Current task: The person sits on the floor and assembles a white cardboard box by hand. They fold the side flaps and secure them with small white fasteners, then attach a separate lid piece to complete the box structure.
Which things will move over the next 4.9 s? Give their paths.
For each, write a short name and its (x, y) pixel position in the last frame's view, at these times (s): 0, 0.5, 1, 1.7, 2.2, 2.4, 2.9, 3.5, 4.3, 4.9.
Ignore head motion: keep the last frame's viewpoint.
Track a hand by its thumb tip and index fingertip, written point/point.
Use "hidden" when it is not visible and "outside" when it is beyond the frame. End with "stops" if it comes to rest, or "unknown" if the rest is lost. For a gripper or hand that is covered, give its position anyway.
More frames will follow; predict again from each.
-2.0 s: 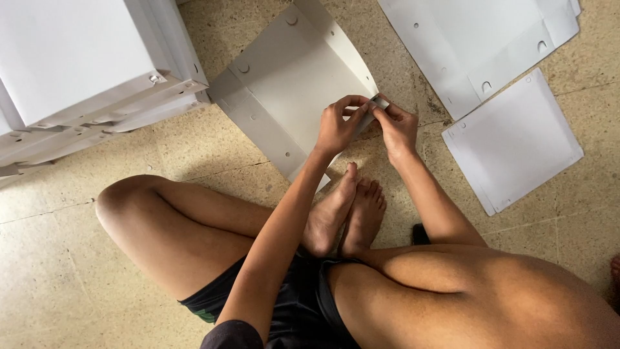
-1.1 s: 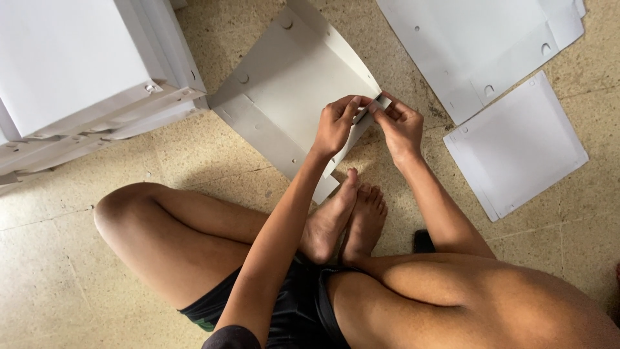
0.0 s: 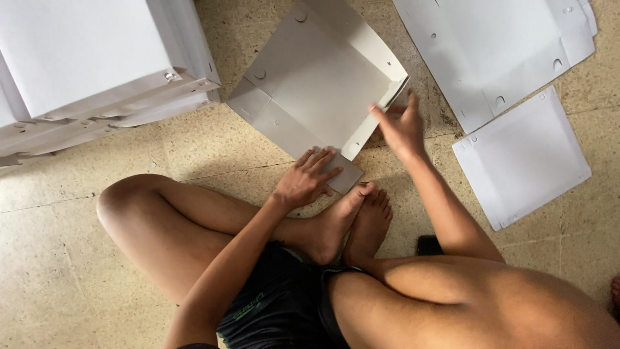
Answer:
white cardboard box base with gray interior: (318, 89) (311, 79) (318, 75) (320, 91) (316, 99) (317, 101) (315, 105) (325, 98) (342, 88) (336, 86)
left hand: (331, 194)/(341, 170) (329, 166)/(333, 160) (344, 144)/(341, 150) (358, 128)/(357, 129) (361, 139)/(362, 129) (362, 139)/(362, 130) (366, 136)/(364, 128) (362, 146)/(368, 141) (344, 156)/(300, 114) (286, 134)/(271, 77)
right hand: (370, 109)/(410, 91) (366, 135)/(373, 137) (362, 137)/(368, 135) (364, 134)/(370, 115) (364, 136)/(371, 119) (364, 137)/(371, 121) (367, 140)/(367, 128) (376, 122)/(394, 105) (370, 125)/(392, 100) (367, 135)/(371, 124)

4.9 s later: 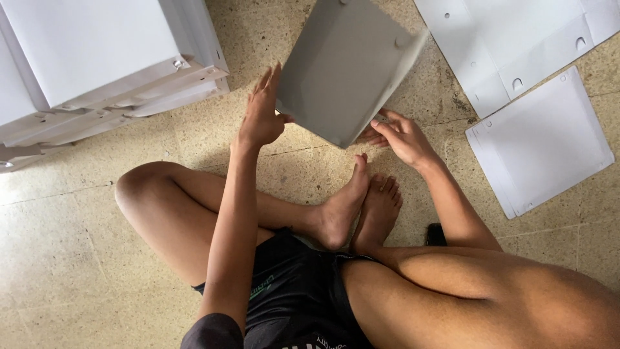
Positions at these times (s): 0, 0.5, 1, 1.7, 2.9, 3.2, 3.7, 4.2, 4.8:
white cardboard box base with gray interior: (344, 73) (325, 86) (318, 90) (311, 93) (308, 99) (333, 100) (331, 110) (330, 117) (291, 134)
left hand: (293, 123)/(278, 65) (382, 135)/(374, 131) (364, 151)/(365, 145) (352, 135)/(342, 120) (358, 139)/(357, 130) (362, 90)/(350, 55) (328, 43)/(335, 34) (323, 59)/(332, 71) (334, 75)/(338, 43)
right hand: (375, 123)/(379, 112) (409, 101)/(406, 103) (373, 123)/(389, 114) (366, 139)/(368, 129) (357, 138)/(364, 130) (402, 105)/(392, 96) (373, 108)/(391, 78) (392, 93)/(392, 82) (343, 143)/(341, 115)

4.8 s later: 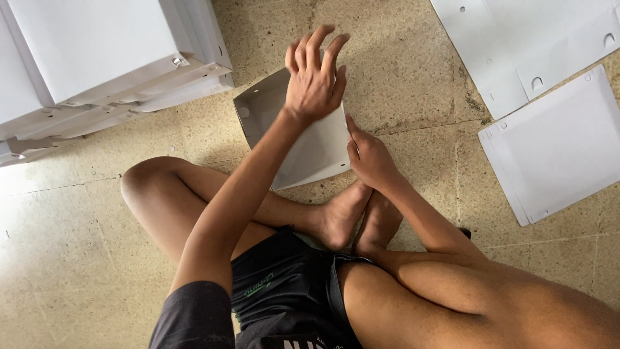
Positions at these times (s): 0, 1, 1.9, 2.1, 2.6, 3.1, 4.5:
white cardboard box base with gray interior: (295, 131) (355, 67) (327, 81) (327, 83) (321, 83) (321, 87) (325, 93)
left hand: (340, 71)/(345, 37) (367, 137)/(371, 128) (364, 131)/(367, 124) (367, 136)/(369, 129) (370, 132)/(371, 124) (364, 132)/(369, 125) (370, 136)/(373, 129)
right hand: (349, 141)/(348, 113) (384, 127)/(386, 112) (365, 125)/(372, 118) (366, 128)/(373, 120) (374, 128)/(370, 126) (377, 129)/(383, 116) (375, 119)/(381, 105)

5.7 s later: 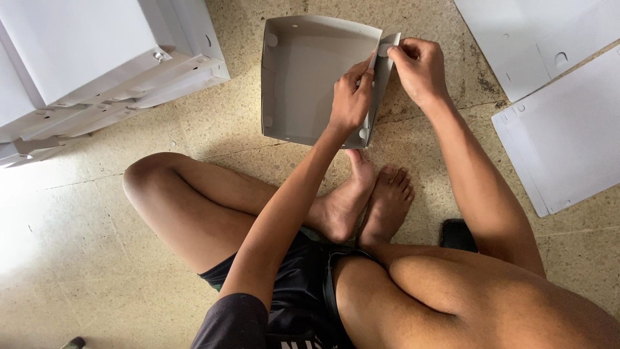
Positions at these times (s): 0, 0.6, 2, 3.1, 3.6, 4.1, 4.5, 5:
white cardboard box base with gray interior: (320, 82) (322, 82) (329, 81) (335, 90) (341, 75) (300, 51) (293, 39) (293, 39)
left hand: (368, 71)/(378, 51) (375, 54)/(380, 49) (381, 65)/(391, 63) (242, 33)/(255, 9) (305, 136)/(292, 111) (269, 114)/(260, 101) (366, 146)/(363, 126) (529, 156)/(566, 140)
right hand: (389, 50)/(394, 67) (386, 47)/(395, 68) (383, 55)/(396, 44) (412, 30)/(431, 3) (381, 136)/(387, 126) (348, 129)/(358, 84) (526, 189)/(573, 163) (527, 181)/(563, 158)

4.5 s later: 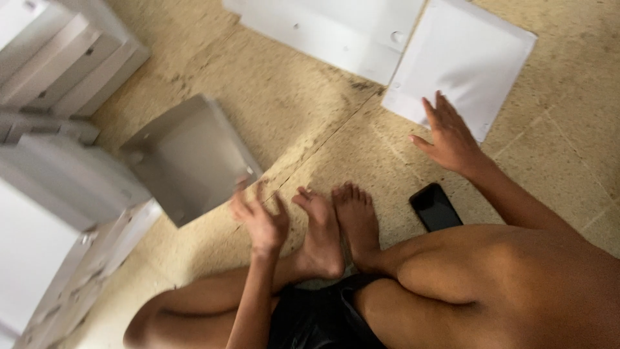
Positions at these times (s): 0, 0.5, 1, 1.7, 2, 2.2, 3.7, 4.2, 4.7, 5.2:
square white cardboard lid with gray underside: (459, 66) (459, 66) (431, 65) (468, 39) (546, 30) (400, 62) (277, 113) (282, 114) (321, 118) (315, 124)
left hand: (277, 191)/(260, 181) (399, 110)/(411, 82) (396, 112)/(395, 100) (233, 184)/(220, 162) (217, 165)/(180, 156) (290, 197)/(279, 177) (299, 166)/(303, 160) (257, 164)/(239, 152) (260, 122)/(239, 86) (257, 91)/(258, 70)
right hand: (410, 137)/(423, 98) (416, 126)/(421, 96) (413, 118)/(419, 92) (473, 75)/(477, 72) (604, 24)/(596, 75) (448, 61)/(454, 67) (331, 128)/(333, 119) (330, 106)/(327, 91) (312, 67)/(300, 63) (335, 71)/(320, 64)

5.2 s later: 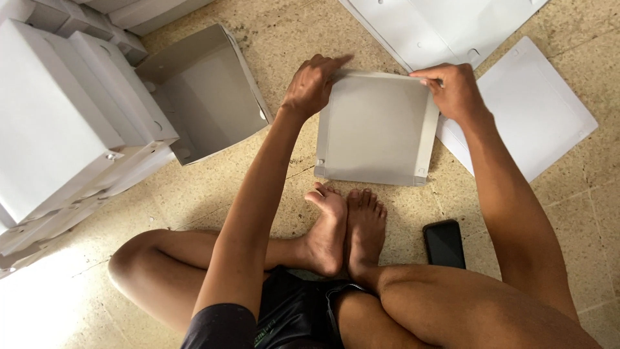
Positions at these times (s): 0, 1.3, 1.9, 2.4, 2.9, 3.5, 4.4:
square white cardboard lid with gray underside: (376, 128) (382, 96) (367, 134) (366, 137) (367, 96) (372, 134) (383, 100)
left hand: (338, 74)/(350, 54) (371, 37)/(387, 29) (334, 88)/(342, 78) (327, 100)/(341, 84) (317, 64)/(321, 43) (333, 77)/(343, 76) (331, 65)/(338, 50)
right hand: (423, 85)/(412, 73) (446, 68)/(458, 34) (422, 95)/(410, 83) (386, 108)/(396, 90) (437, 104)/(436, 110) (422, 97)/(417, 86) (444, 82)/(439, 79)

